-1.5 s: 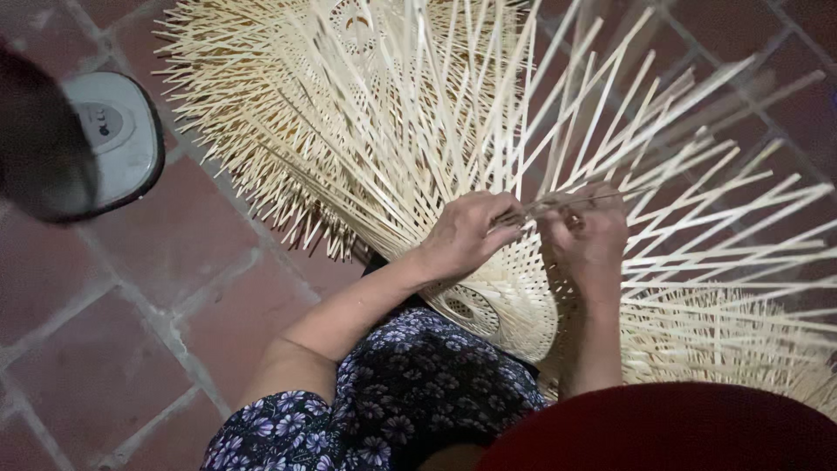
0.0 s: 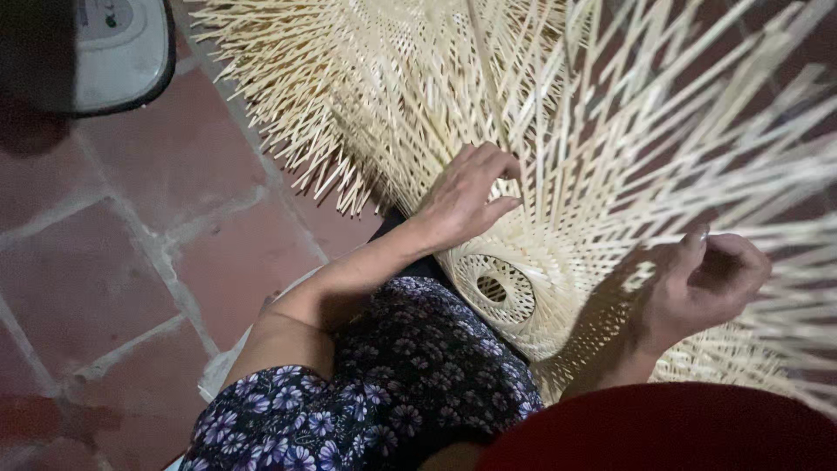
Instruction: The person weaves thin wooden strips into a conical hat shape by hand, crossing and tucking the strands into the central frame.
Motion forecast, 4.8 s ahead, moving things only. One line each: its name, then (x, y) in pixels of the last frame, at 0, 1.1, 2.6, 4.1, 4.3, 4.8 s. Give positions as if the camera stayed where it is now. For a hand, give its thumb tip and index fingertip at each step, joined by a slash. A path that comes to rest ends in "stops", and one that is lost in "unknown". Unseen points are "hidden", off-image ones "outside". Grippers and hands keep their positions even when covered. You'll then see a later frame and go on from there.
woven bamboo hat frame: (523, 249) (558, 225) (751, 203) (558, 269) stops
left hand: (515, 201)/(513, 174) (527, 234)/(538, 165) (815, 80)/(833, 21) (595, 212)/(587, 199) (599, 201)/(617, 177) (609, 212)/(609, 207)
right hand: (697, 230)/(715, 239) (589, 215)/(616, 205) outside (636, 235)/(648, 230) (645, 228)/(648, 224) (607, 208)/(611, 204)

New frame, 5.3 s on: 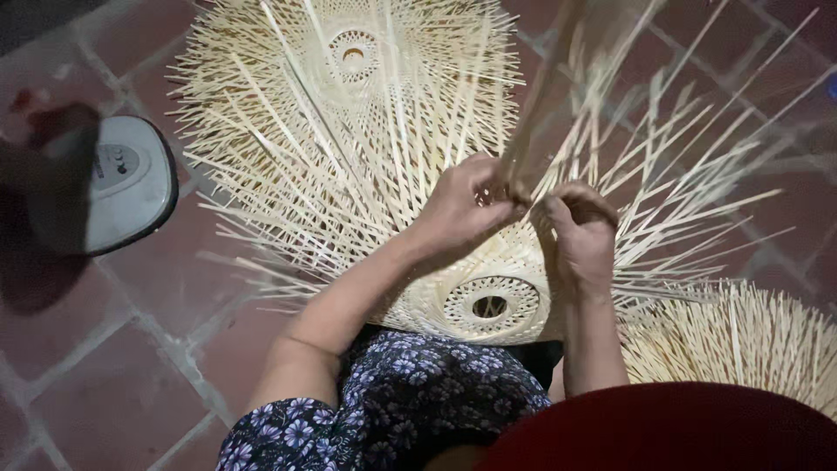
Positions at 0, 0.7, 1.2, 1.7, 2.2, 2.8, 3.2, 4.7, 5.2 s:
woven bamboo hat frame: (500, 259) (499, 259) (495, 256) (491, 252) (490, 250) (487, 246) (483, 254) (475, 248) (474, 242)
left hand: (524, 200)/(519, 198) (523, 203)/(521, 189) (527, 205)/(524, 198) (508, 194)/(521, 181) (502, 190)/(516, 171) (489, 170)/(505, 134) (511, 186)/(513, 176) (500, 188)/(510, 168) (494, 178)/(514, 161)
right hand: (547, 196)/(548, 197) (536, 184)/(535, 179) (537, 190)/(543, 181) (546, 193)/(551, 185) (539, 195)/(544, 178) (508, 199)/(517, 202) (509, 199)/(516, 190) (525, 207)/(532, 195) (544, 194)/(549, 174)

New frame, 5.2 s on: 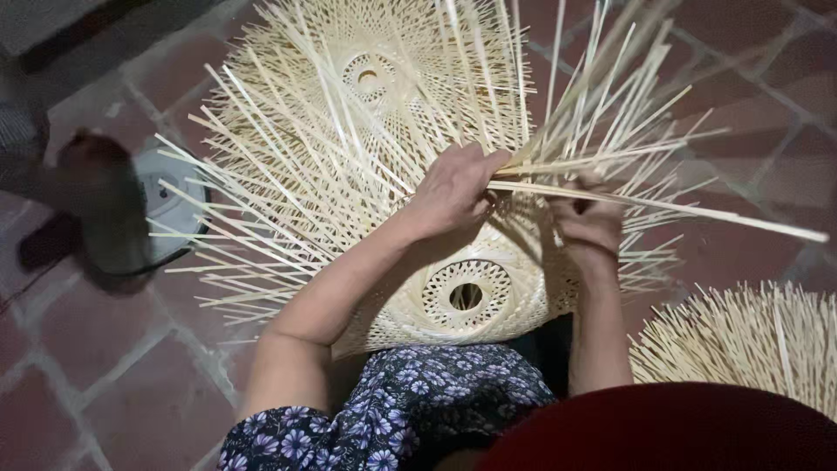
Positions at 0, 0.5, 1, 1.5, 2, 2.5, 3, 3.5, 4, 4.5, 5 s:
woven bamboo hat frame: (479, 249) (509, 141) (474, 249) (467, 247) (471, 247) (469, 250) (460, 252) (460, 252) (473, 258) stops
left hand: (494, 184)/(512, 167) (569, 47)/outside (488, 190)/(492, 174) (476, 178)/(452, 117) (476, 201)/(475, 197) (479, 211)/(484, 197) (475, 209)/(463, 167) (478, 206)/(472, 171) (499, 220)/(503, 207) (486, 202)/(492, 197) (473, 199)/(480, 197)
right hand: (547, 199)/(551, 179) (632, 81)/(642, 54) (496, 212)/(506, 212) (477, 204)/(478, 215) (487, 201)/(491, 195) (489, 194)/(493, 182) (504, 225)/(499, 214) (491, 206)/(495, 198) (490, 207)/(520, 151) (519, 191)/(524, 186) (501, 207)/(504, 193)

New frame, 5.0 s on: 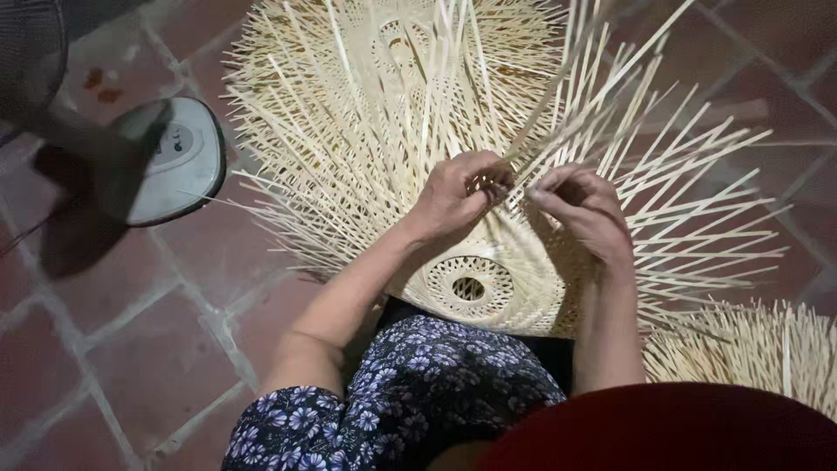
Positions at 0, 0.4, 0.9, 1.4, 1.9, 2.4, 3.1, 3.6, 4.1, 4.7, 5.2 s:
left hand: (496, 186)/(504, 184) (505, 192)/(505, 171) (513, 184)/(518, 189) (512, 203)/(514, 196) (526, 200)/(521, 167) (490, 195)/(498, 186) (520, 205)/(530, 201) (519, 208)/(533, 199) (496, 201)/(516, 169) (512, 213)/(522, 194) (502, 219)/(514, 160)
right hand: (526, 197)/(531, 182) (520, 200)/(527, 188) (528, 191)/(531, 183) (514, 190)/(523, 170) (534, 217)/(535, 208) (530, 200)/(536, 185) (526, 199)/(532, 185) (533, 187)/(538, 175) (523, 191)/(529, 180) (547, 215)/(554, 195) (547, 211)/(553, 198)

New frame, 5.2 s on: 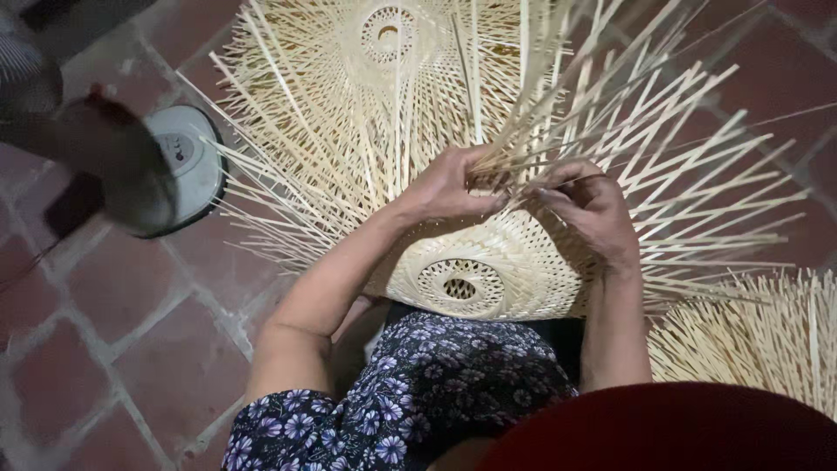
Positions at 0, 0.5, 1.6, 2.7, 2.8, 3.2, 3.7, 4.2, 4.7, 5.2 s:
woven bamboo hat frame: (476, 242) (474, 244) (484, 243) (489, 253) (489, 255) (490, 258) (488, 251) (490, 246) (489, 253) (479, 240)
left hand: (499, 205)/(508, 143) (511, 206)/(513, 149) (505, 195)/(509, 127) (530, 216)/(535, 169) (524, 216)/(524, 187) (543, 218)/(542, 216) (519, 210)/(517, 206) (527, 188)/(514, 180) (530, 211)/(529, 217) (508, 182)/(502, 158)
right hand: (545, 193)/(551, 179) (543, 201)/(549, 192) (566, 174)/(569, 176) (557, 187)/(571, 175) (561, 184)/(575, 178) (532, 190)/(537, 186) (553, 174)/(570, 161) (542, 189)/(548, 179) (526, 165)/(531, 152) (540, 180)/(546, 172)

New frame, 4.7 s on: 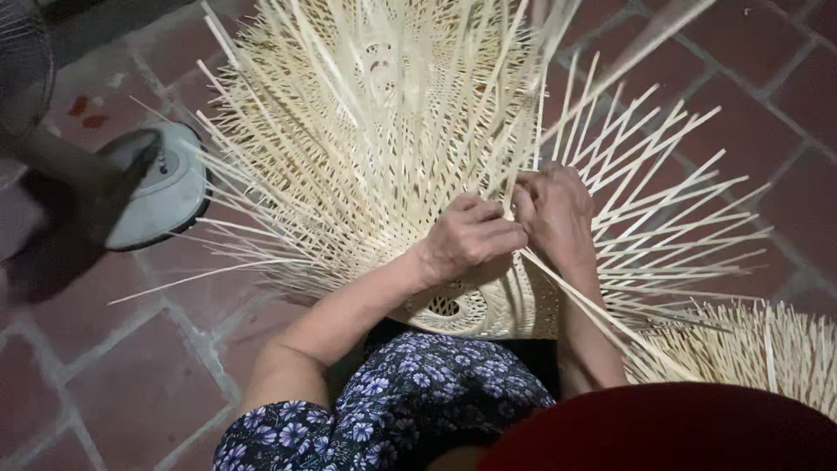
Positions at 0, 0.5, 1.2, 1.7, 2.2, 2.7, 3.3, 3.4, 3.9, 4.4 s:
woven bamboo hat frame: (479, 272) (471, 260) (480, 268) (474, 263) (474, 263) (477, 261) (470, 261) (465, 260) (476, 263) (468, 258)
left hand: (520, 235)/(518, 240) (500, 206)/(495, 183) (498, 216)/(504, 213) (494, 210)/(492, 207) (492, 190)/(482, 157) (495, 215)/(487, 182) (491, 226)/(485, 179) (492, 218)/(486, 196) (497, 213)/(497, 206) (495, 214)/(493, 198)
right hand: (515, 190)/(520, 178) (530, 206)/(536, 199) (507, 188)/(514, 165) (520, 200)/(530, 193) (513, 183)/(516, 171) (530, 196)/(534, 194) (537, 189)/(549, 190) (543, 201)/(551, 197) (512, 184)/(539, 148) (528, 192)/(537, 180)

